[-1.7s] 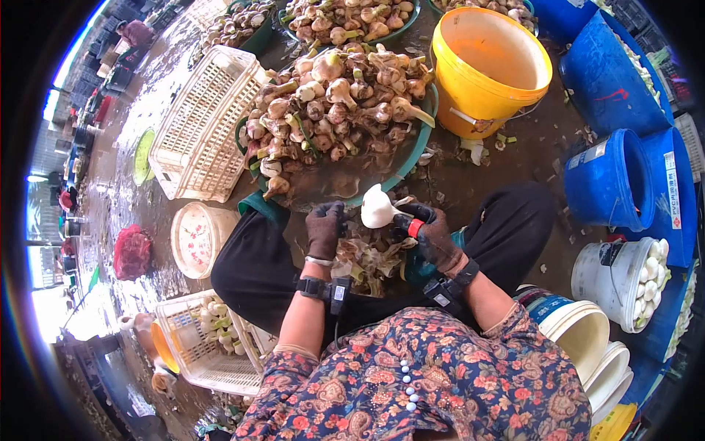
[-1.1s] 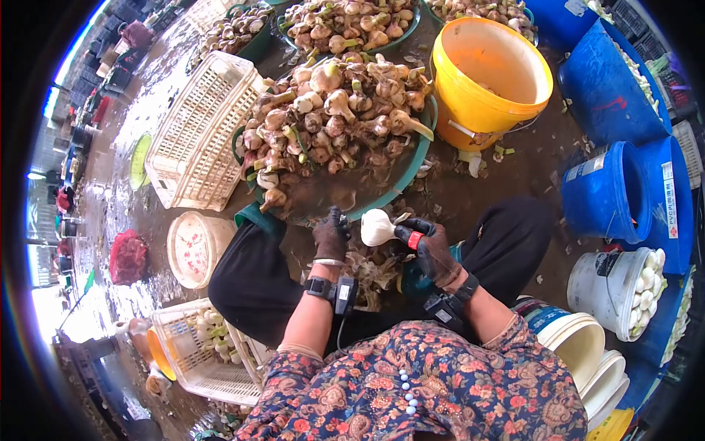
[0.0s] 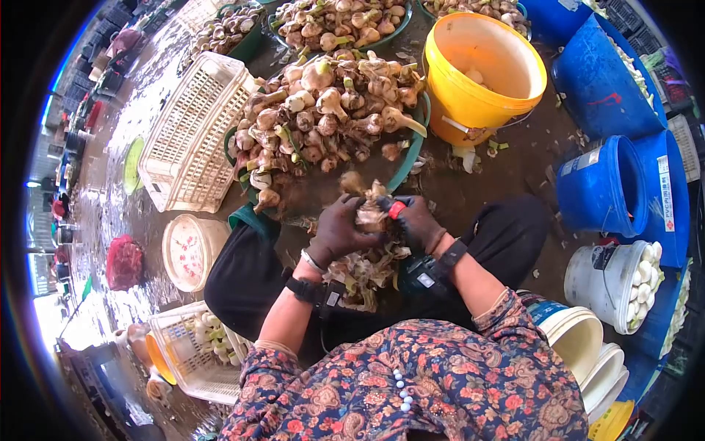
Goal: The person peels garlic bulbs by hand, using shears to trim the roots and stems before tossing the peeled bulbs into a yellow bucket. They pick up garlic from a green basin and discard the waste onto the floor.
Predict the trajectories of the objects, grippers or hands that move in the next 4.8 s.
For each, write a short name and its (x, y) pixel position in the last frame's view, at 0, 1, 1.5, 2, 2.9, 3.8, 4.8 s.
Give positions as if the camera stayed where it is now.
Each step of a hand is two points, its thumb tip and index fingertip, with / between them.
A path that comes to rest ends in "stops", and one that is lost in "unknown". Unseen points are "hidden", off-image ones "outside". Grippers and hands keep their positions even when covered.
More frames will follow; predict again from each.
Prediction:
small dark trimming shears: (384, 205) (393, 236) (384, 232) (376, 227) hidden (387, 217) hidden
garlic bulb with green stem: (371, 212) (369, 221) (368, 218) (365, 220) (376, 232) (358, 242) (350, 243)
left hand: (378, 233)/(367, 204) (373, 234)/(361, 206) (360, 209)/(363, 198) (361, 207)/(365, 202) (359, 232)/(348, 206) (341, 242)/(359, 223) (310, 216)/(322, 215)
right hand: (382, 199)/(382, 212) (391, 229)/(381, 234) (381, 256)/(375, 254) (371, 225)/(370, 215) (389, 220)/(382, 218) (385, 210)/(382, 205) (367, 243)/(348, 223)

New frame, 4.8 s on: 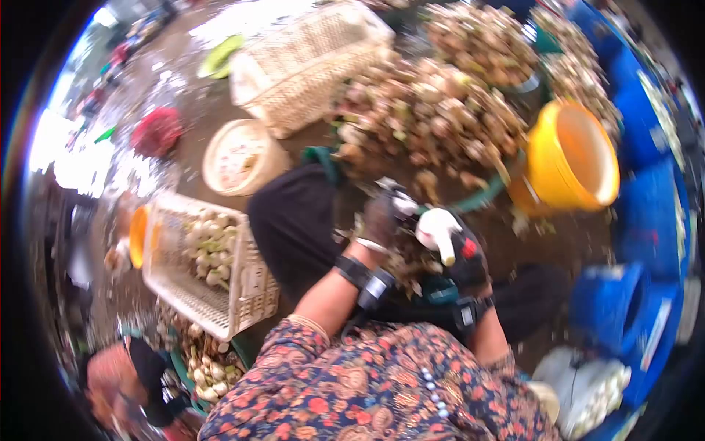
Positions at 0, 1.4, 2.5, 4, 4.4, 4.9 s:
garlic bulb with green stem: (436, 228) (442, 236) (446, 232) (459, 234) (588, 153) hidden
garlic bulb with thick stem: (426, 181) (426, 181) (426, 181) (426, 181) (434, 191) (442, 211)
left hand: (398, 189)/(407, 195) (436, 236)/(438, 224) (434, 226)/(432, 219) (424, 288)/(434, 285) (433, 198)/(443, 178) (450, 226)/(451, 204)
right hand: (454, 235)/(441, 212) (450, 241)/(439, 230) (451, 236)/(446, 223) (470, 225)/(450, 224) (570, 193)/(546, 178) (456, 205)/(449, 208)

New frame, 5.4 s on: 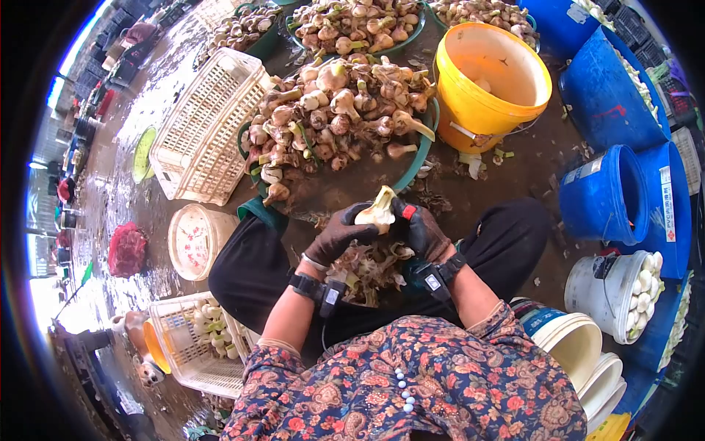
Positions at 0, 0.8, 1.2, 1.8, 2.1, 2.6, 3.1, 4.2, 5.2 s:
garlic bulb with thick stem: (376, 215) (376, 216) (364, 215) (391, 205) (393, 220) (391, 229) (389, 217) (401, 212) (504, 35)
left hand: (376, 227)/(378, 206) (364, 213)/(368, 205) (354, 210)/(360, 209) (357, 226)/(355, 206) (384, 227)/(382, 218) (383, 219)/(380, 210) (379, 227)/(370, 226) (338, 234)/(346, 235) (412, 158)/(410, 139)
right hand: (397, 201)/(383, 210) (388, 215)/(377, 199) (378, 229)/(381, 212) (413, 189)/(398, 190) (401, 200)/(395, 201) (388, 204)/(389, 207) (394, 196)/(388, 201) (402, 206)/(385, 209) (469, 138)/(443, 149)

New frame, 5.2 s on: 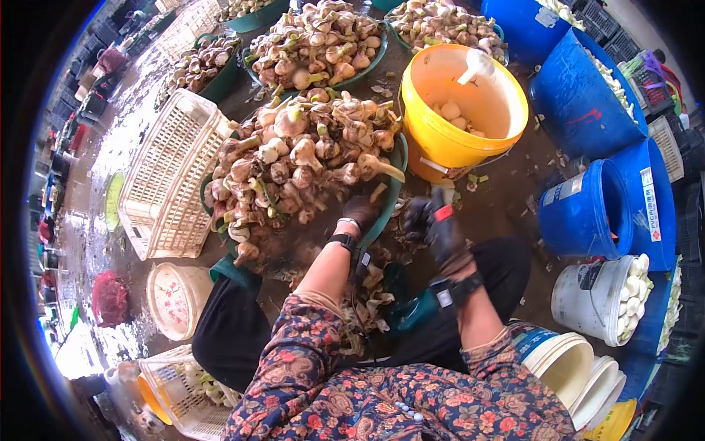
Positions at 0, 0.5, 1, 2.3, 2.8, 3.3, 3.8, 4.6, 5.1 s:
small dark trimming shears: hidden (369, 248) (377, 275) hidden hidden (378, 270) hidden hidden hidden
pinkish garlic bulb: (372, 200) (357, 263) (355, 287) (346, 296) (327, 289) (352, 277) (371, 266) (351, 275) (362, 270)
left hand: (382, 204)/(378, 182) (368, 278)/(360, 248) (367, 300)/(362, 273) (334, 293)/(342, 286) (317, 289)/(324, 288) (332, 302)/(332, 293) (261, 320)/(277, 300) (334, 287)/(336, 287) (308, 283)/(300, 286)
right hand: (443, 189)/(415, 201) (367, 245)/(366, 248) (375, 272)/(367, 277) (359, 321)/(349, 279) (352, 297)/(356, 297) (371, 273)/(370, 269) (383, 257)/(371, 263) (370, 272)/(363, 279) (382, 276)/(368, 275)

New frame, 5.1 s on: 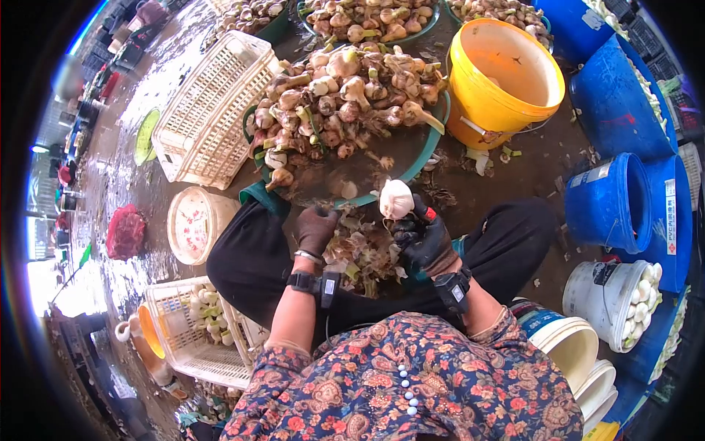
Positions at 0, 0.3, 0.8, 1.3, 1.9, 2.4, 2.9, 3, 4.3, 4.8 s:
small dark trimming shears: hidden hidden (414, 208) (436, 166) (399, 193) (401, 202) (394, 226) (382, 213) (406, 194) (390, 199)
pinkish garlic bulb: (395, 200) (387, 208) (394, 203) (504, 63) hidden hidden hidden hidden hidden hidden
small garlic bulb: (386, 163) (386, 163) (386, 163) (395, 159) (381, 199) (388, 212) (372, 212) (369, 212) (243, 98) hidden
brownish garlic bulb: (281, 178) (281, 178) (281, 178) (281, 178) (281, 178) (281, 178) (281, 178) (281, 178) (281, 178) (319, 174)
left hand: (338, 211)/(329, 215) (379, 203)/(376, 216) (354, 221)/(336, 220) (405, 162)/(392, 167) (393, 216)/(389, 202) (384, 225)/(387, 206) (369, 227)/(374, 205) (369, 227)/(372, 206) (261, 129)/(282, 123) (322, 181)/(321, 174)
right hand: (415, 204)/(401, 202) (409, 200)/(392, 204) (420, 194)/(407, 197) (439, 160)/(425, 172) (405, 191)/(395, 199) (403, 199)/(392, 220) (389, 226)/(384, 200) (386, 229)/(383, 204) (406, 186)/(395, 204) (388, 192)/(374, 212)

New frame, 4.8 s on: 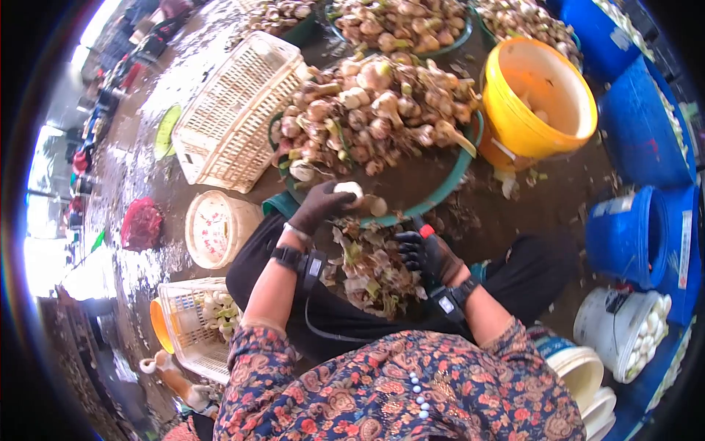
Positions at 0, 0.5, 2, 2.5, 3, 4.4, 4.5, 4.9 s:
small dark trimming shears: (419, 225) (418, 229) hidden hidden (433, 196) (425, 234) (419, 238) hidden
brownish garlic bulb: (348, 194) (406, 242) (434, 232) (441, 202) hidden hidden hidden hidden
garlic bulb with thin stem: hidden hidden hidden hidden (394, 151) (410, 237) stops
left hand: (351, 202)/(349, 193) (416, 254)/(405, 222) (379, 244)/(385, 240) (383, 203)/(367, 185) (400, 156)/(390, 145) (410, 249)/(413, 237) (409, 245)/(409, 235) (389, 230)/(400, 229)
right hand: (418, 218)/(401, 236) (417, 230)/(411, 224) (443, 218)/(429, 217) (478, 191)/(454, 188) (434, 188)/(424, 192) (422, 231)/(414, 244) (422, 237)/(414, 240) (421, 256)/(411, 223)

